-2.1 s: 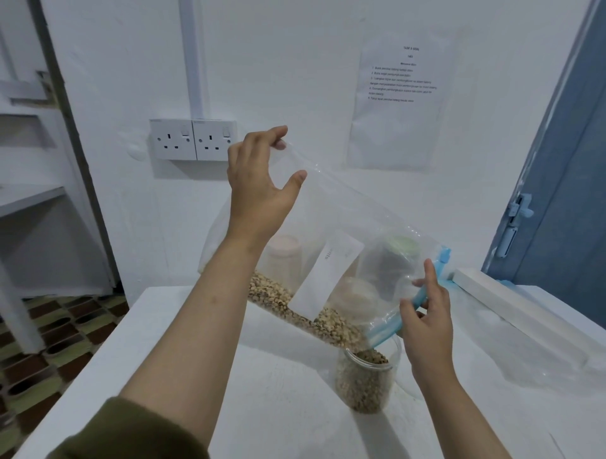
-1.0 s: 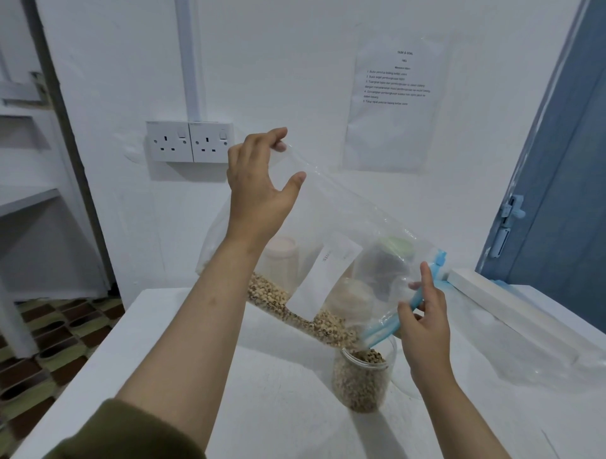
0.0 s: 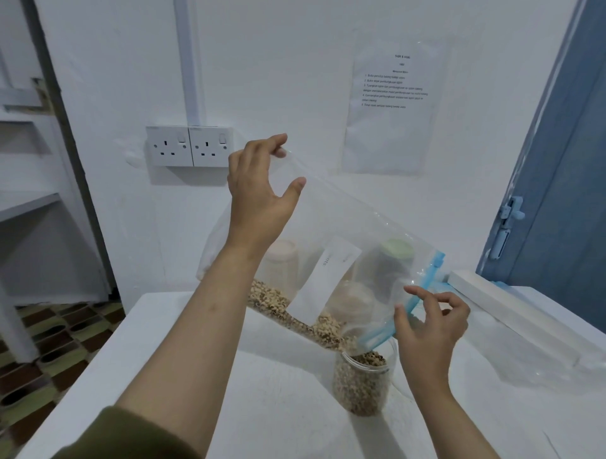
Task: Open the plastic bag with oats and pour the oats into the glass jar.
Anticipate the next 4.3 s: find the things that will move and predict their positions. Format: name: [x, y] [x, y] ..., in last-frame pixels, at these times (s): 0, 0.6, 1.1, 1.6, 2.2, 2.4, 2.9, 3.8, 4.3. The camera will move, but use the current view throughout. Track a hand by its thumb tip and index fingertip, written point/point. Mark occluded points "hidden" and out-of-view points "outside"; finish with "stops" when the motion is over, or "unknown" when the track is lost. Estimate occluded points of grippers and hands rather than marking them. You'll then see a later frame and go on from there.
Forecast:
left hand: [301, 178]/[283, 138] [307, 179]/[289, 138] [307, 180]/[292, 141] [308, 175]/[294, 135] [298, 182]/[273, 142] [291, 206]/[254, 165] [273, 306]/[237, 273] [282, 288]/[225, 255] [285, 287]/[225, 253]
right hand: [397, 307]/[403, 289] [356, 246]/[352, 216] [348, 231]/[341, 201] [347, 232]/[347, 196] [341, 237]/[346, 198] [342, 237]/[348, 200] [339, 236]/[344, 200] [345, 228]/[353, 192] [348, 230]/[357, 192]

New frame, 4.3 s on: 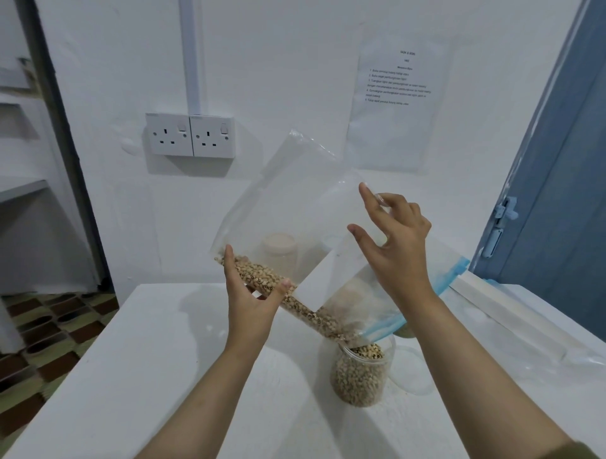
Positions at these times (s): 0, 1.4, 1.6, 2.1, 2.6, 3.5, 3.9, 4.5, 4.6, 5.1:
clear plastic bag with blue zipper: [328, 244] [335, 243] [333, 244] [338, 241] [337, 240] [337, 238] stops
left hand: [287, 280]/[228, 244] [288, 272]/[229, 240] [285, 267]/[229, 242] [284, 258]/[230, 228] [273, 256]/[225, 228] [270, 254]/[226, 227] [268, 255]/[224, 226] stops
right hand: [353, 224]/[364, 187] [361, 220]/[373, 181] [359, 222]/[370, 183] [362, 221]/[375, 182] [363, 221]/[376, 181] [375, 221]/[376, 179] [374, 215]/[382, 171] [376, 215]/[382, 173] [375, 216]/[383, 173] [374, 212]/[378, 169]

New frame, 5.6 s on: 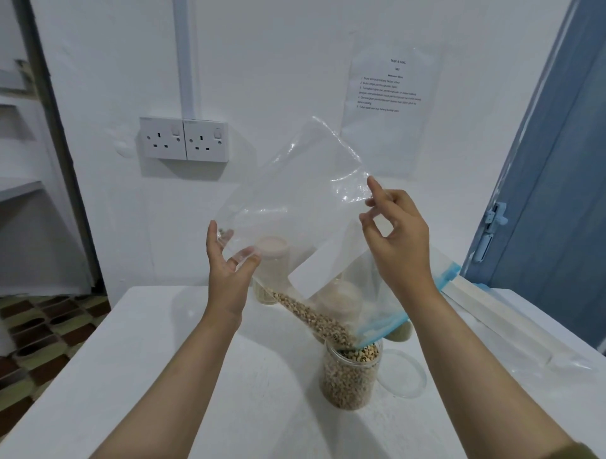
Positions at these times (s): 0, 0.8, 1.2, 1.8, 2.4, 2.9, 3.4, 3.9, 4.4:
clear plastic bag with blue zipper: [329, 237] [333, 236] [335, 237] [339, 235] [341, 237] [344, 239] [348, 238] [353, 234] [356, 233]
left hand: [257, 251]/[215, 219] [261, 244]/[222, 212] [261, 242]/[224, 209] [263, 241]/[228, 205] [267, 245]/[238, 209] [271, 234]/[237, 202] [276, 228]/[241, 193] [280, 226]/[246, 192] [283, 225]/[255, 190]
right hand: [368, 215]/[374, 176] [374, 216]/[379, 180] [377, 218]/[385, 181] [383, 216]/[392, 180] [391, 222]/[400, 186] [400, 226]/[408, 191] [402, 223]/[412, 189] [408, 221]/[420, 186] [408, 220]/[421, 183]

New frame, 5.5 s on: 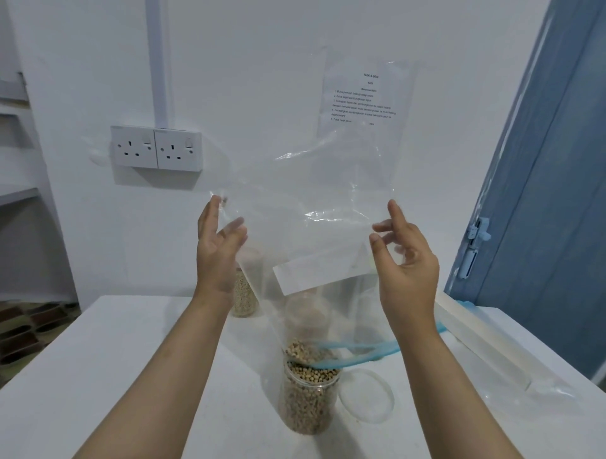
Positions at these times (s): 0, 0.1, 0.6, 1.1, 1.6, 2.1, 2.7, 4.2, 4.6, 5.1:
clear plastic bag with blue zipper: [318, 245] [319, 246] [324, 247] [336, 248] [349, 251] [360, 254] [363, 257] [358, 261] [361, 259] [353, 258]
left hand: [240, 223]/[218, 194] [242, 224]/[220, 193] [255, 225]/[227, 191] [264, 225]/[238, 185] [275, 223]/[254, 177] [284, 222]/[266, 174] [288, 222]/[272, 173] [277, 215]/[265, 173] [284, 212]/[261, 170] [278, 218]/[258, 180]
right hand: [374, 235]/[388, 202] [376, 237]/[390, 203] [381, 241]/[395, 207] [397, 247]/[417, 214] [412, 253]/[430, 222] [407, 266]/[422, 234] [411, 270]/[431, 236] [408, 275]/[428, 237] [409, 273]/[428, 236] [401, 264]/[412, 225]

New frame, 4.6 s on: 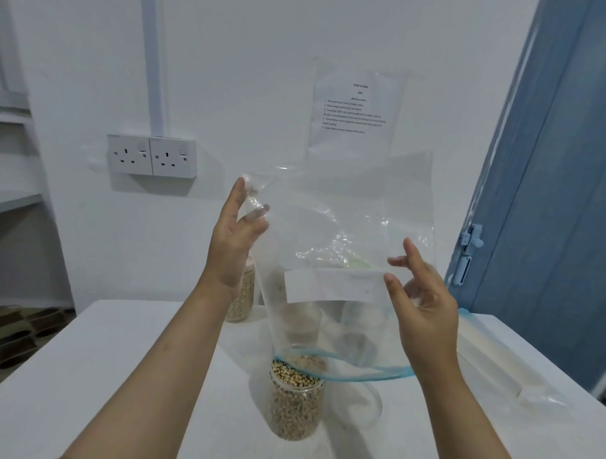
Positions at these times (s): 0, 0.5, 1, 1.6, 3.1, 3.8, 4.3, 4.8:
clear plastic bag with blue zipper: [341, 263] [334, 263] [324, 253] [284, 249] [272, 260] [276, 259] [295, 259] [330, 271]
left hand: [266, 217]/[246, 176] [260, 223]/[243, 186] [241, 218]/[216, 182] [187, 225]/[166, 191] [186, 247]/[165, 209] [182, 244]/[175, 223] [223, 274]/[199, 235] [263, 290]/[257, 253]
right hand: [389, 278]/[407, 241] [381, 269]/[391, 230] [379, 256]/[379, 213] [336, 240]/[339, 197] [321, 250]/[327, 214] [327, 252]/[333, 220] [349, 258]/[359, 227] [371, 282]/[385, 246]

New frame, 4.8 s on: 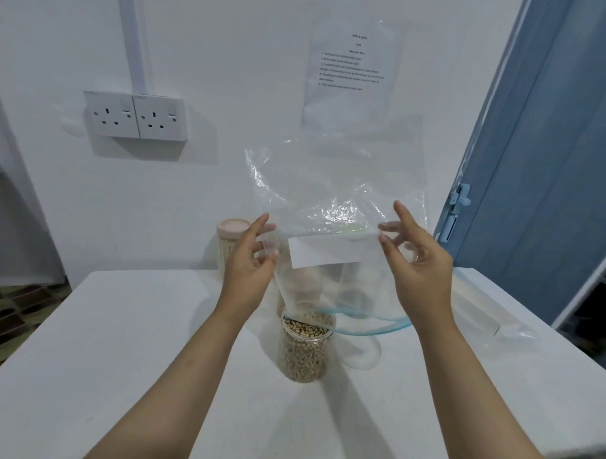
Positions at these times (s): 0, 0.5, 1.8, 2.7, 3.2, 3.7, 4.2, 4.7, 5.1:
clear plastic bag with blue zipper: [341, 230] [346, 227] [381, 277] [469, 265] [440, 302] [454, 303] [459, 311] [450, 312] [444, 318]
long white box: [476, 304] [476, 304] [476, 304] [476, 304] [482, 285] [488, 266] [501, 246] [494, 254] [470, 281]
left hand: [273, 252]/[267, 215] [281, 247]/[278, 210] [329, 262]/[333, 259] [430, 239]/[422, 224] [411, 280]/[394, 253] [417, 276]/[396, 253] [432, 281]/[416, 254] [432, 276]/[409, 260] [437, 294]/[415, 282]
right hand: [381, 238]/[397, 203] [392, 233]/[407, 200] [444, 267]/[440, 247] [498, 244]/[502, 226] [478, 288]/[476, 268] [513, 277]/[518, 258] [523, 262]/[527, 240] [510, 272]/[512, 251] [478, 305]/[489, 281]

